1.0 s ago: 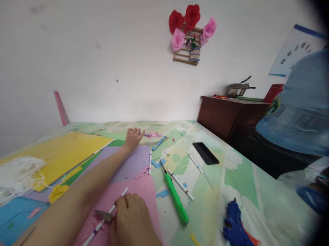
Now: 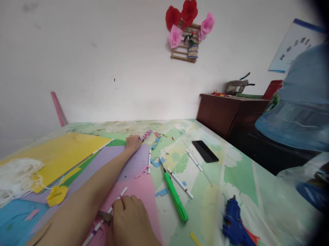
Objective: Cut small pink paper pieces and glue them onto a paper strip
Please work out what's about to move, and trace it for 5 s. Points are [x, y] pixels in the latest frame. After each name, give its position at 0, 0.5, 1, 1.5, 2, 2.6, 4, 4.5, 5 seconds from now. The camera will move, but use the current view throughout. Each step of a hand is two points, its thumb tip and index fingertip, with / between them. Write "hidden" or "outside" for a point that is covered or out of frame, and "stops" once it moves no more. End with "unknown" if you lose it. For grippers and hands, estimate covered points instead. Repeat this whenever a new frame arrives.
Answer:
blue decorated paper strip: [156, 142] [156, 142] [160, 140] [163, 138] [153, 133] [159, 131] [154, 138] stops
green utility knife: [174, 193] [174, 193] [174, 193] [174, 193] [174, 193] [174, 193] [174, 193] [174, 193] [167, 183]
left hand: [143, 139]/[140, 140] [150, 139]/[146, 138] [156, 143]/[154, 142] [153, 141]/[155, 140] [149, 139]/[148, 137] [153, 138]/[151, 136] [97, 201]/[101, 193] unknown
right hand: [110, 227]/[112, 213] [113, 224]/[112, 214] [111, 227]/[112, 215] [111, 225]/[111, 215] [111, 227]/[110, 218] [110, 229]/[110, 219] [133, 199]/[122, 194] [136, 193]/[132, 189] [173, 195]/[176, 187]

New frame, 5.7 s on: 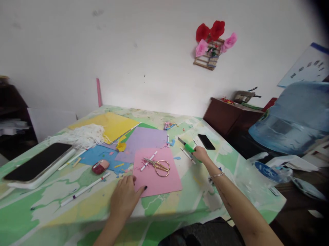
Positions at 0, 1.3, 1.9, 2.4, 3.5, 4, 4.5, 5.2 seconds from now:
gold-handled scissors: [157, 165] [157, 165] [156, 165] [158, 159] [162, 152] [161, 154] [161, 152] [158, 160]
left hand: [142, 184]/[136, 181] [136, 185]/[136, 183] [121, 148]/[127, 147] [124, 153]/[127, 154] [125, 153]/[127, 154] [104, 147]/[109, 144] [110, 154]/[112, 153] [112, 153]/[114, 151]
right hand: [192, 153]/[194, 150] [168, 153]/[168, 152] [157, 166]/[159, 165] [161, 161]/[159, 161] [164, 155]/[163, 149] [163, 158]/[160, 152] [161, 156]/[161, 150] [163, 163]/[156, 160]

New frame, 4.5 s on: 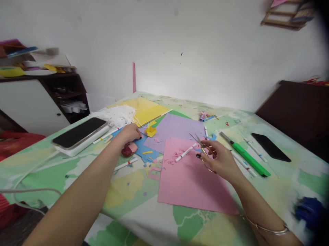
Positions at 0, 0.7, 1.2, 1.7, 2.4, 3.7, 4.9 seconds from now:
gold-handled scissors: [203, 147] [196, 157] [195, 157] [192, 156] [191, 156] [203, 156] [197, 164]
tiny purple paper piece: hidden [143, 132] [154, 128] [186, 156] [188, 158] [180, 144] [182, 148]
left hand: [139, 138]/[141, 137] [141, 136]/[143, 135] [157, 128]/[152, 126] [188, 154]/[184, 151] [190, 159]/[187, 155] [179, 143]/[179, 143] [183, 147]/[183, 149]
right hand: [201, 153]/[200, 144] [203, 163]/[192, 156] [204, 162]/[193, 158] [191, 156]/[188, 155] [191, 160]/[189, 161] [202, 160]/[199, 152] [186, 165]/[195, 171]

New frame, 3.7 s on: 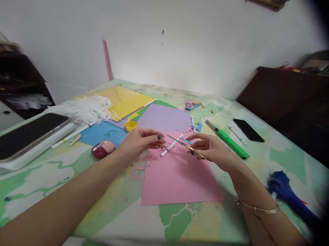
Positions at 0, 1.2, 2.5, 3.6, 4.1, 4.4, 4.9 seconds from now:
gold-handled scissors: [189, 148] [183, 157] [181, 146] [176, 143] stops
tiny purple paper piece: [163, 138] [167, 141] [165, 140] [173, 153] stops
left hand: [163, 136]/[163, 137] [167, 141]/[168, 143] [165, 140]/[166, 142] [174, 155]/[179, 155] [176, 155]/[179, 156] [175, 154]/[178, 154] [176, 157]/[179, 156]
right hand: [188, 152]/[186, 143] [171, 161]/[181, 165] [187, 149]/[183, 151] [178, 153]/[176, 153] stops

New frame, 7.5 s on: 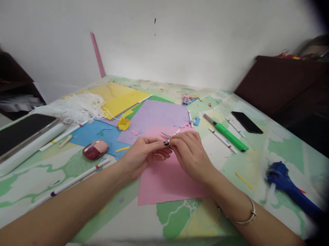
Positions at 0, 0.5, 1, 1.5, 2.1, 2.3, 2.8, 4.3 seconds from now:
gold-handled scissors: [167, 135] [179, 143] [187, 133] [176, 151] stops
tiny purple paper piece: [169, 143] [165, 139] [162, 136] stops
left hand: [168, 143]/[171, 146] [166, 138]/[165, 142] [162, 135]/[162, 140] [163, 136]/[166, 138] [164, 136]/[169, 137] [164, 136]/[168, 138] [164, 136]/[168, 139] [161, 137]/[166, 138]
right hand: [174, 147]/[168, 148] [185, 146]/[187, 148] [181, 142]/[179, 133] [163, 160]/[180, 158] [160, 161]/[178, 157] [160, 160]/[178, 157] [161, 158]/[179, 157] [165, 157]/[180, 156]

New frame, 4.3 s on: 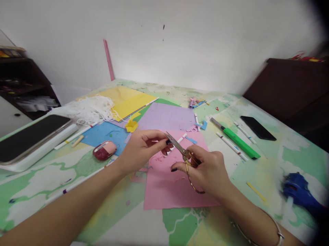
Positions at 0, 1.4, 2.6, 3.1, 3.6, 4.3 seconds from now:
gold-handled scissors: [186, 156] [194, 148] [189, 155] [185, 156] stops
tiny purple paper piece: [171, 141] [181, 152] [173, 140] [174, 140] stops
left hand: [170, 142]/[175, 143] [172, 152]/[186, 156] [172, 140]/[173, 142] [172, 141]/[175, 140] stops
right hand: [173, 162]/[188, 162] [183, 150]/[190, 164] [178, 159]/[190, 164] [171, 159]/[188, 165] [170, 158]/[187, 164] [171, 155]/[187, 165]

